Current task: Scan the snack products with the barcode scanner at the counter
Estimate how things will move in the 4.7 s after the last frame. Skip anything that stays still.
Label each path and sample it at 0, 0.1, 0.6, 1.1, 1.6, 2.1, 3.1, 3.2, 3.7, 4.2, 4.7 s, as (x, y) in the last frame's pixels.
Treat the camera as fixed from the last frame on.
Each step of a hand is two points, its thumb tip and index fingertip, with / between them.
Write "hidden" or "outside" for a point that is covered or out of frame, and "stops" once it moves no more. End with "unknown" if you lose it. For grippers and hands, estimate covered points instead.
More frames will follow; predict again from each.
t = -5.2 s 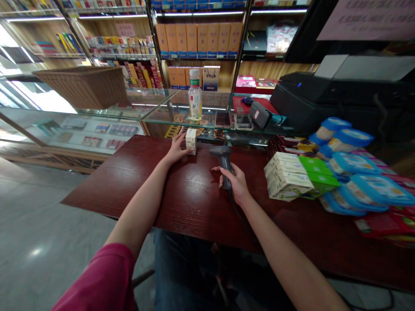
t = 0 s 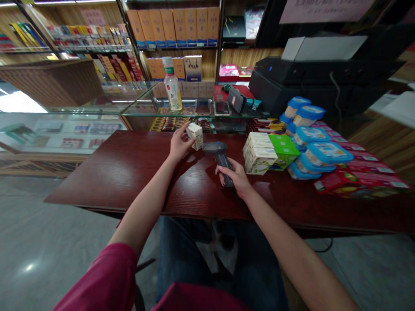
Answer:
black handheld barcode scanner: (219, 155) (219, 154) (224, 152) (224, 153) (222, 152) (221, 152) (309, 168) (306, 167) (276, 170) (258, 175) (256, 175)
small white snack box: (195, 136) (193, 135) (192, 138) (188, 136) (178, 132) (152, 123) stops
small white snack box: (261, 162) (261, 162) (261, 162) (261, 162) (261, 162) (261, 162) (265, 154) (263, 158) (222, 156) (204, 150) (209, 154)
left hand: (195, 139)/(189, 122) (193, 137)/(187, 122) (192, 138)/(183, 120) (187, 141)/(181, 128) (186, 138)/(172, 128) (161, 128)/(146, 120) (270, 171)/(271, 150) (269, 171)/(269, 154) (222, 154)/(215, 143) (205, 149)/(199, 139) (206, 165)/(204, 154)
right hand: (217, 165)/(219, 163) (216, 165)/(220, 163) (219, 163)/(223, 161) (219, 162)/(222, 161) (217, 162)/(220, 161) (218, 161)/(219, 161) (287, 178)/(297, 171) (286, 177)/(295, 170) (267, 185)/(269, 178) (257, 190)/(253, 179) (255, 191)/(250, 179)

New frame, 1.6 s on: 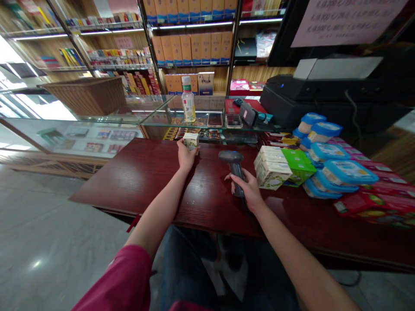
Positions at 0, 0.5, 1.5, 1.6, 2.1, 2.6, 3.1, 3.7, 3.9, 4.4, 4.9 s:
black handheld barcode scanner: (234, 164) (232, 164) (327, 187) (324, 186) (291, 187) (272, 190) (269, 190) (262, 193) (260, 193) (265, 189) (268, 186)
small white snack box: (191, 142) (167, 133) stops
small white snack box: (276, 176) (276, 176) (277, 168) (275, 171) (233, 167) (215, 160) (220, 164) (227, 163) (224, 160) (225, 166) (226, 159)
left hand: (198, 148)/(185, 138) (175, 138)/(162, 130) (284, 187)/(285, 165) (283, 187)/(283, 169) (233, 166)/(227, 155) (217, 160)/(211, 150) (217, 176)/(215, 165) (230, 166)/(224, 159) (226, 162)/(220, 157) (223, 171)/(223, 162) (239, 167)/(218, 149)
right hand: (229, 173)/(232, 173) (229, 173)/(231, 173) (303, 196)/(314, 189) (302, 195)/(312, 188) (281, 201)/(283, 194) (271, 206)/(266, 194) (269, 206)/(263, 194) (264, 212)/(260, 202) (260, 212)/(259, 201) (264, 204)/(260, 195) (266, 200)/(264, 193)

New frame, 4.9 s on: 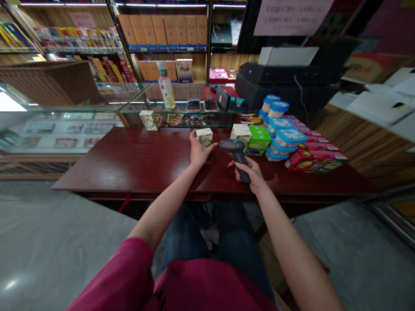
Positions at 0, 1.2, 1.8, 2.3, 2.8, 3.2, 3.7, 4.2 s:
black handheld barcode scanner: (236, 152) (202, 137) (263, 143) (258, 145) (217, 142) (211, 146) (207, 147) (217, 143)
small white snack box: (204, 137) (146, 121) stops
small white snack box: (241, 136) (241, 136) (241, 136) (226, 140) (185, 134) (187, 136) (181, 132) (187, 134)
left hand: (216, 144)/(197, 129) (155, 129)/(138, 121) (236, 145)/(235, 124) (220, 143)/(221, 132) (182, 130)/(176, 120) (192, 142)/(187, 133) (186, 133)/(181, 133) (186, 141)/(186, 132)
right hand: (234, 162)/(234, 159) (197, 145)/(200, 143) (249, 159)/(256, 150) (248, 159)/(252, 152) (215, 153)/(216, 148) (212, 159)/(211, 152) (208, 161)/(208, 153) (215, 154)/(216, 152)

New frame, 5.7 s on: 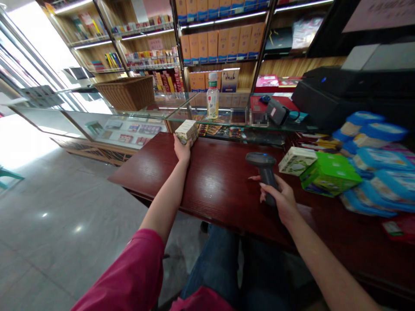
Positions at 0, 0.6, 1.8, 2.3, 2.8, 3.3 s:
black handheld barcode scanner: (265, 168) (353, 181) (263, 163) (252, 166) (268, 163) (265, 164)
small white snack box: (297, 161) (297, 161) (228, 146) (223, 144) (226, 149) (223, 145)
left hand: (193, 140)/(179, 130) (283, 167)/(276, 144) (229, 151)/(221, 138) (223, 144)/(218, 143) (223, 152)/(223, 144) (233, 151)/(216, 137)
right hand: (259, 182)/(260, 177) (323, 189)/(335, 182) (260, 174)/(260, 172) (251, 182)/(251, 174) (263, 175)/(263, 171) (261, 175)/(261, 171)

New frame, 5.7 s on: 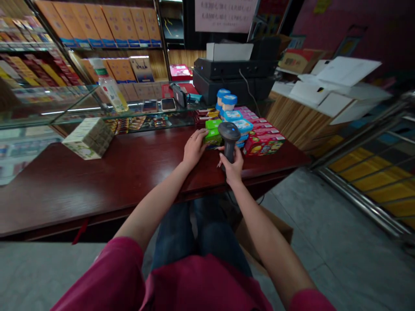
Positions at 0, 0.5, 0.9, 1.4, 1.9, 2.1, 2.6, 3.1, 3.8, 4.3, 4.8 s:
black handheld barcode scanner: (229, 139) (196, 138) (188, 138) (186, 141) (184, 140) (183, 142) (166, 145) (154, 152) (225, 136) (227, 138) (186, 146)
green snack box: (211, 136) (154, 139) (156, 140) (157, 141) (147, 141) (148, 139) (91, 157) (78, 154) stops
green snack box: (213, 127) (213, 127) (213, 127) (213, 127) (213, 127) (213, 127) (213, 127) (213, 127) (213, 127) (207, 133) (157, 142)
left hand: (206, 144)/(210, 132) (149, 147)/(150, 138) (152, 147)/(147, 140) (151, 147)/(148, 139) (145, 140)/(137, 131) (159, 142)/(134, 129) (109, 160)/(70, 151) (95, 157)/(48, 149) (196, 148)/(192, 124) (200, 142)/(204, 130) (148, 151)/(152, 141)
right hand: (218, 153)/(224, 144) (194, 152)/(195, 147) (187, 149)/(187, 147) (185, 151)/(185, 149) (183, 151)/(184, 149) (182, 151)/(183, 149) (165, 156)/(166, 154) (154, 163)/(157, 161) (213, 151)/(222, 143) (217, 152)/(223, 145) (184, 157)/(187, 154)

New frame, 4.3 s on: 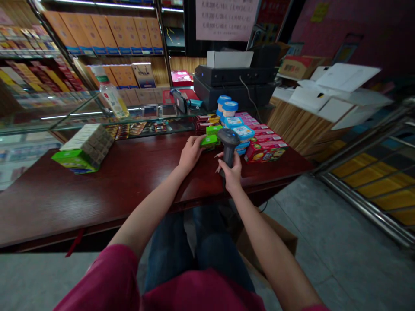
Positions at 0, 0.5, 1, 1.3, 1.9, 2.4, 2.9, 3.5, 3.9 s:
black handheld barcode scanner: (228, 145) (186, 153) (185, 155) (185, 155) (181, 157) (152, 165) (153, 164) (220, 144) (224, 142)
green snack box: (208, 140) (157, 149) (156, 146) (145, 148) (140, 148) (56, 180) (67, 167) stops
left hand: (201, 149)/(204, 136) (147, 157)/(152, 147) (150, 153)/(148, 144) (140, 148)/(137, 140) (154, 153)/(129, 138) (83, 180)/(33, 172) (90, 173)/(41, 163) (179, 162)/(176, 140) (211, 144)/(213, 132)
right hand: (218, 159)/(225, 153) (184, 165)/(188, 162) (182, 167)/(186, 163) (182, 167)/(186, 164) (179, 169)/(182, 165) (149, 178)/(155, 173) (150, 176)/(157, 172) (212, 154)/(217, 151) (215, 153)/(218, 146)

